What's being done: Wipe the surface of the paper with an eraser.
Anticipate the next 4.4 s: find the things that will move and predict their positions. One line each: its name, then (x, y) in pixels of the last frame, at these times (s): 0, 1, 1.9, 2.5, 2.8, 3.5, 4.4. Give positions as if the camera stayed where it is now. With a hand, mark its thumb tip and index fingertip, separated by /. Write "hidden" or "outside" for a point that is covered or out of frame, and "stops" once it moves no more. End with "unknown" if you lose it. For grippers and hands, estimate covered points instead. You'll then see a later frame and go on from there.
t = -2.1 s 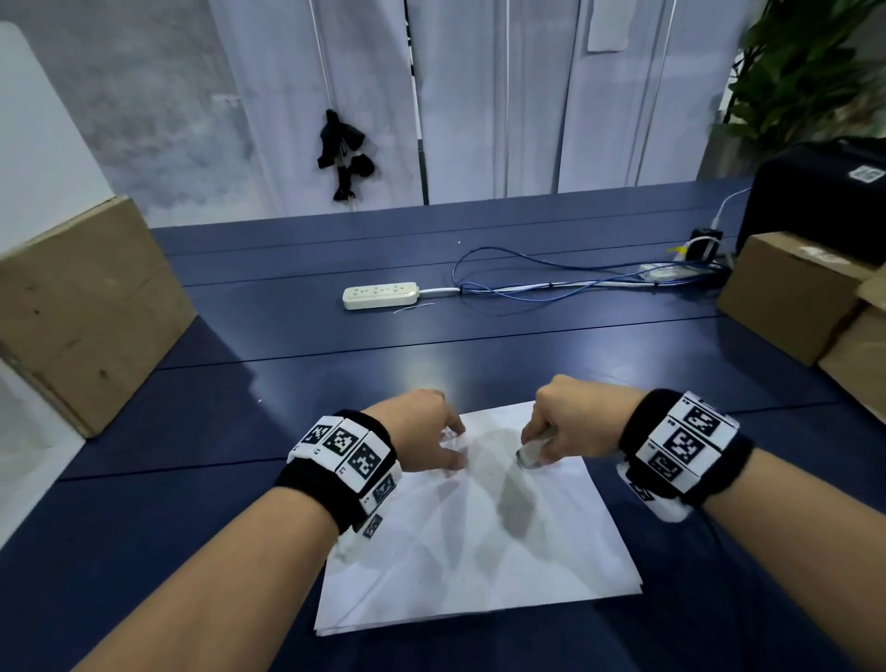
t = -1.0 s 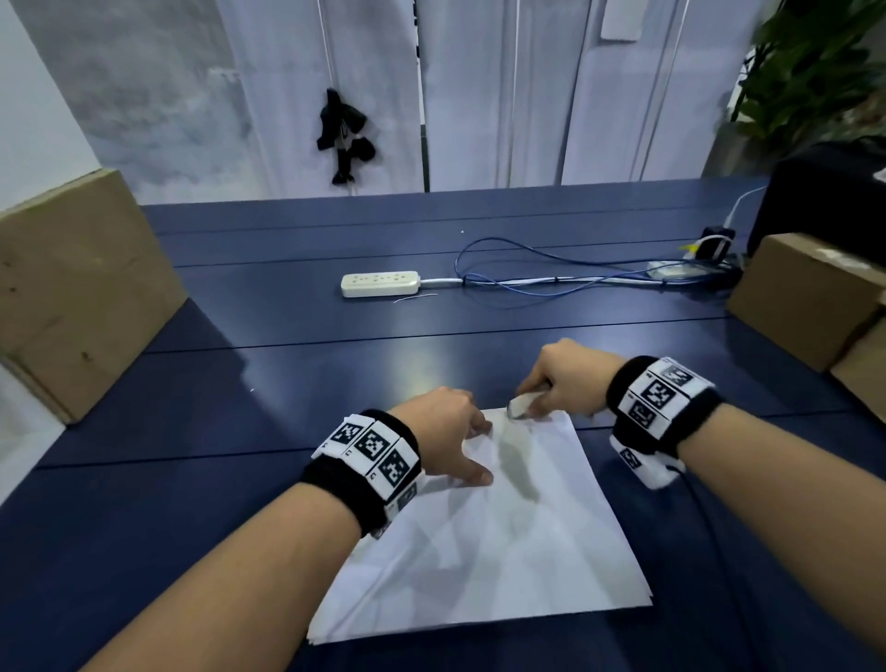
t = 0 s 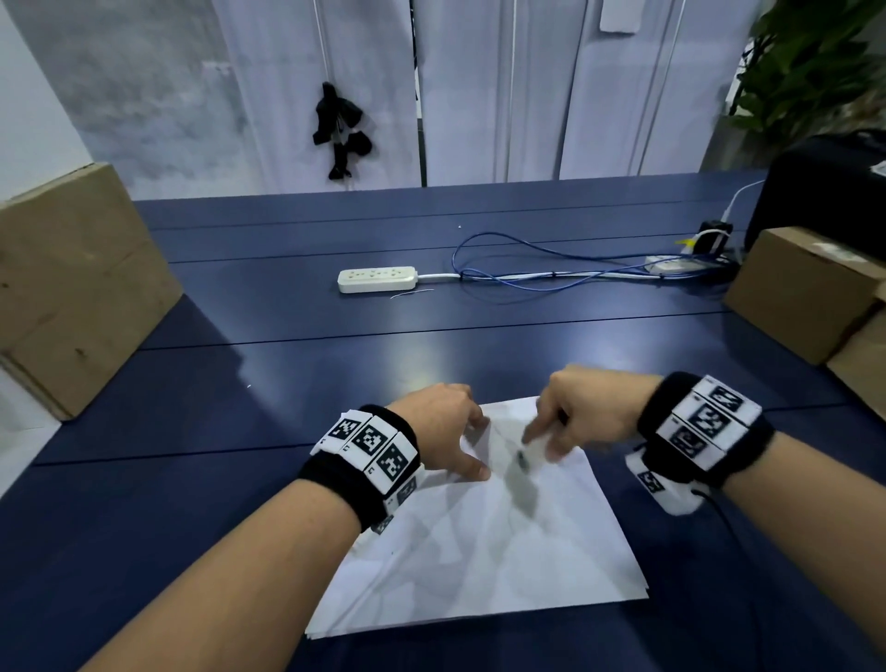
small white eraser: (534, 452) (542, 462) (546, 456) (533, 407) (552, 467) (537, 413) (538, 413)
right hand: (545, 456)/(521, 443) (556, 470)/(529, 459) (556, 466)/(529, 451) (528, 415)/(522, 408) (564, 472)/(536, 463) (535, 424)/(528, 415) (546, 419)/(529, 409)

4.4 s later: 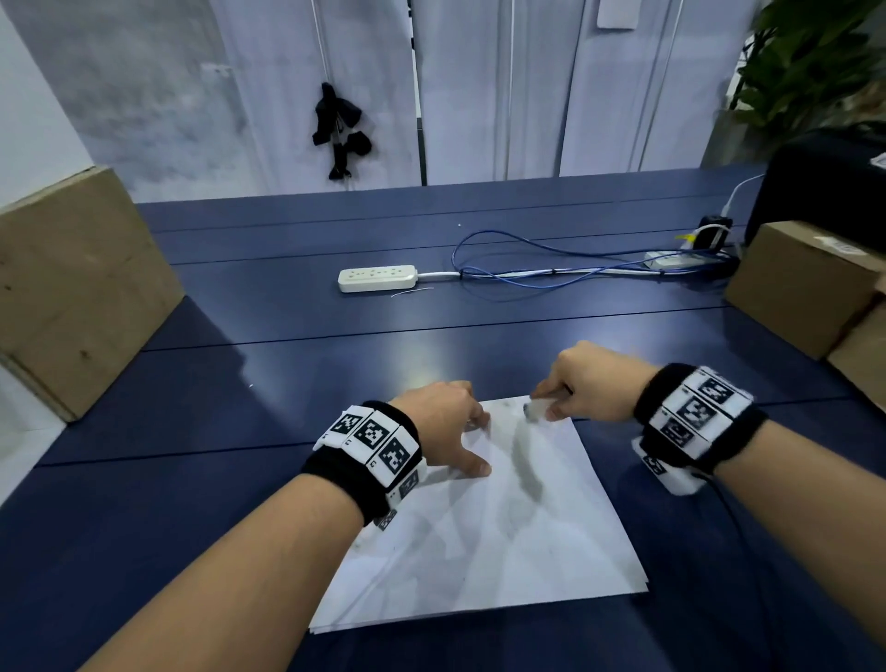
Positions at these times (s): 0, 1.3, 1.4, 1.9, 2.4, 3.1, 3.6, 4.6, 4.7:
small white eraser: (539, 409) (542, 402) (558, 451) (562, 458) (561, 446) (568, 457) (570, 448) (559, 397) (566, 436)
right hand: (546, 415)/(529, 405) (545, 411)/(532, 401) (567, 456)/(541, 446) (575, 465)/(546, 456) (565, 447)/(544, 434) (575, 461)/(547, 448) (573, 453)/(552, 440) (558, 404)/(543, 392) (571, 438)/(548, 424)

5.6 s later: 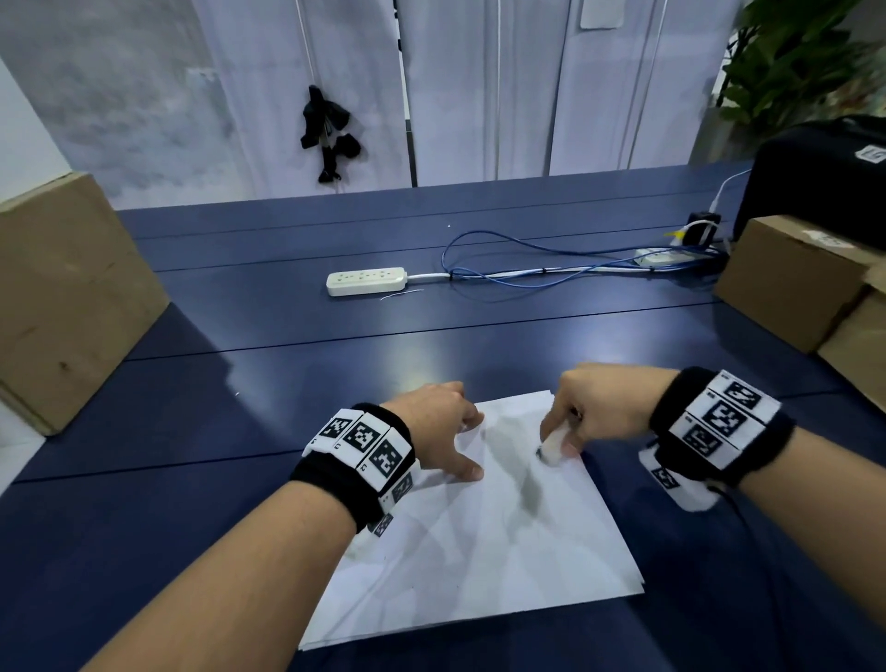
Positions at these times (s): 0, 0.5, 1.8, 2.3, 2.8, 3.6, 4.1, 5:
small white eraser: (554, 446) (536, 411) (553, 405) (569, 444) (552, 461) (511, 469) (521, 502) (527, 567)
left hand: (477, 472)/(462, 433) (478, 473)/(466, 430) (477, 474)/(463, 431) (475, 473)/(459, 430) (479, 481)/(472, 436) (479, 551)/(473, 479) (481, 552)/(473, 475) (465, 574)/(466, 476)
right hand: (559, 451)/(538, 442) (538, 421)/(531, 416) (556, 411)/(541, 401) (573, 448)/(551, 436) (557, 467)/(558, 465) (514, 486)/(508, 469) (538, 510)/(510, 500) (543, 574)/(509, 561)

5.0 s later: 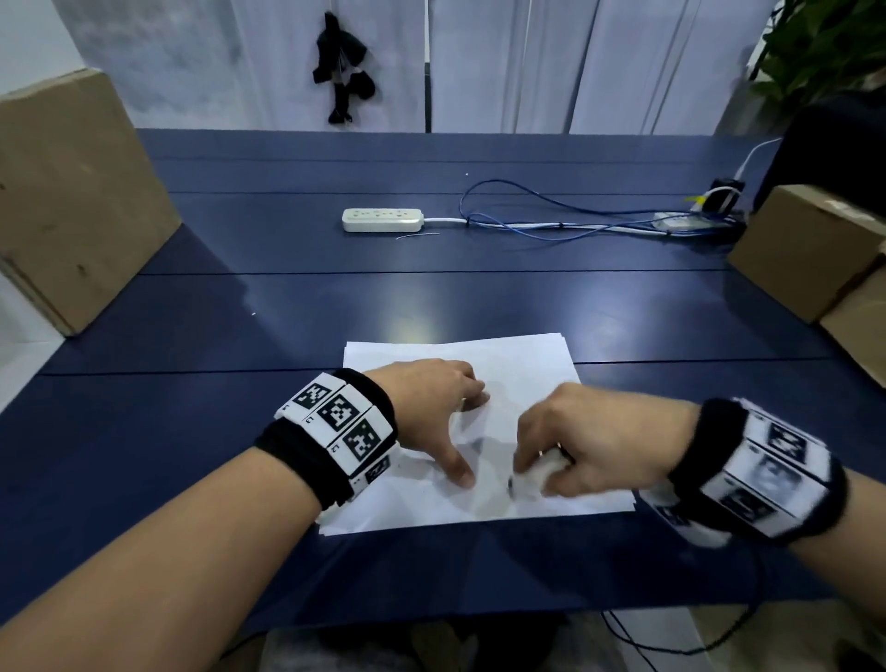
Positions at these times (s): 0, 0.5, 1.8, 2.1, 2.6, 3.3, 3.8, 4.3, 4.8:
small white eraser: (532, 479) (526, 473) (537, 475) (534, 432) (538, 456) (532, 412) (529, 394) (533, 392) (531, 400)
right hand: (547, 484)/(515, 474) (538, 474)/(507, 463) (543, 483)/(517, 466) (539, 438)/(524, 432) (550, 463)/(521, 448) (533, 426)/(518, 408) (528, 409)/(521, 394) (534, 400)/(527, 390) (534, 409)/(530, 400)

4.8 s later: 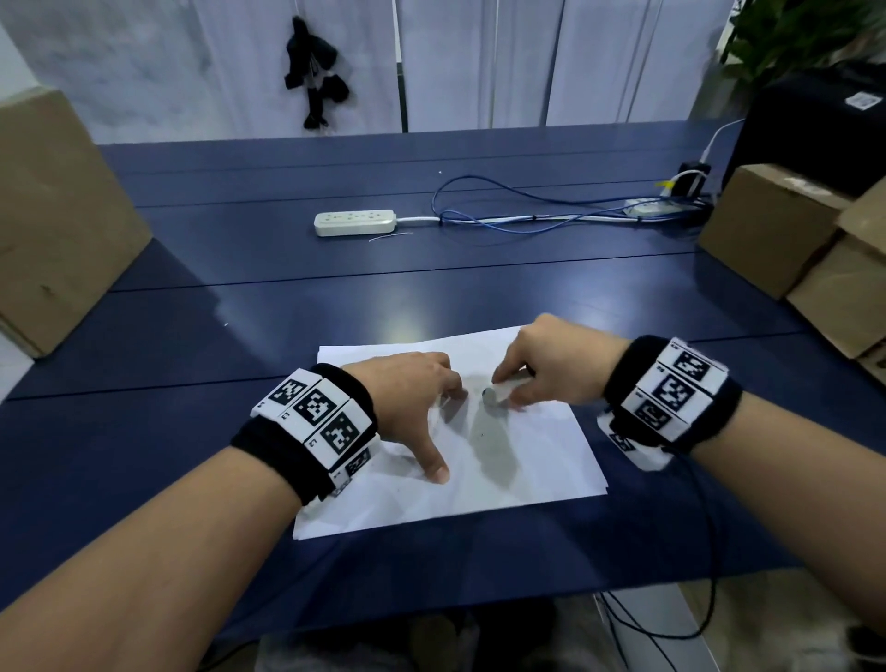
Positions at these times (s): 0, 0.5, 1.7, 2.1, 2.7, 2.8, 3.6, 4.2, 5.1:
small white eraser: (503, 392) (515, 397) (521, 425) (526, 433) (516, 378) (522, 412) (521, 382) (543, 465) (545, 463)
left hand: (447, 478)/(451, 405) (445, 480)/(452, 403) (445, 479)/(453, 402) (447, 479)/(454, 400) (468, 459)/(456, 402) stops
right hand: (505, 401)/(502, 393) (520, 404)/(502, 391) (531, 428)/(510, 413) (535, 436)/(514, 422) (513, 389)/(505, 373) (532, 421)/(509, 405) (523, 392)/(512, 380) (555, 472)/(522, 454) (553, 467)/(521, 453)

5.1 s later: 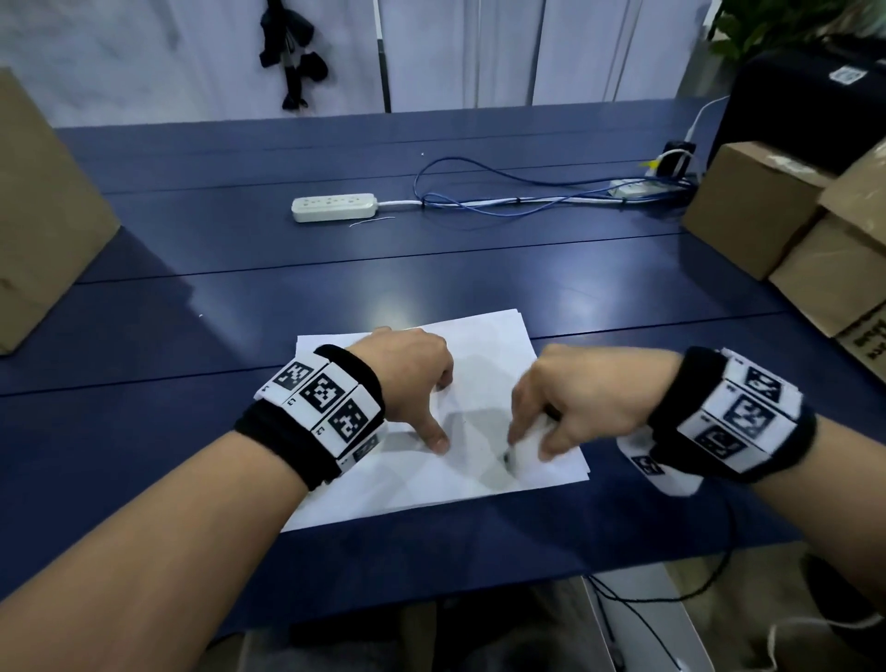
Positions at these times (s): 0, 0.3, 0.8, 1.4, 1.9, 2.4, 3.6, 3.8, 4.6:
small white eraser: (527, 449) (503, 373) (506, 376) (534, 446) (539, 446) (530, 436) (533, 426) (526, 408) (553, 440)
left hand: (449, 450)/(438, 390) (449, 448)/(445, 387) (451, 446)/(457, 383) stops
right hand: (534, 453)/(503, 440) (500, 382)/(492, 369) (512, 382)/(495, 373) (546, 455)/(511, 441) (553, 456)/(517, 441) (541, 437)/(511, 423) (544, 437)/(516, 423) (534, 414)/(516, 400) (561, 449)/(530, 435)

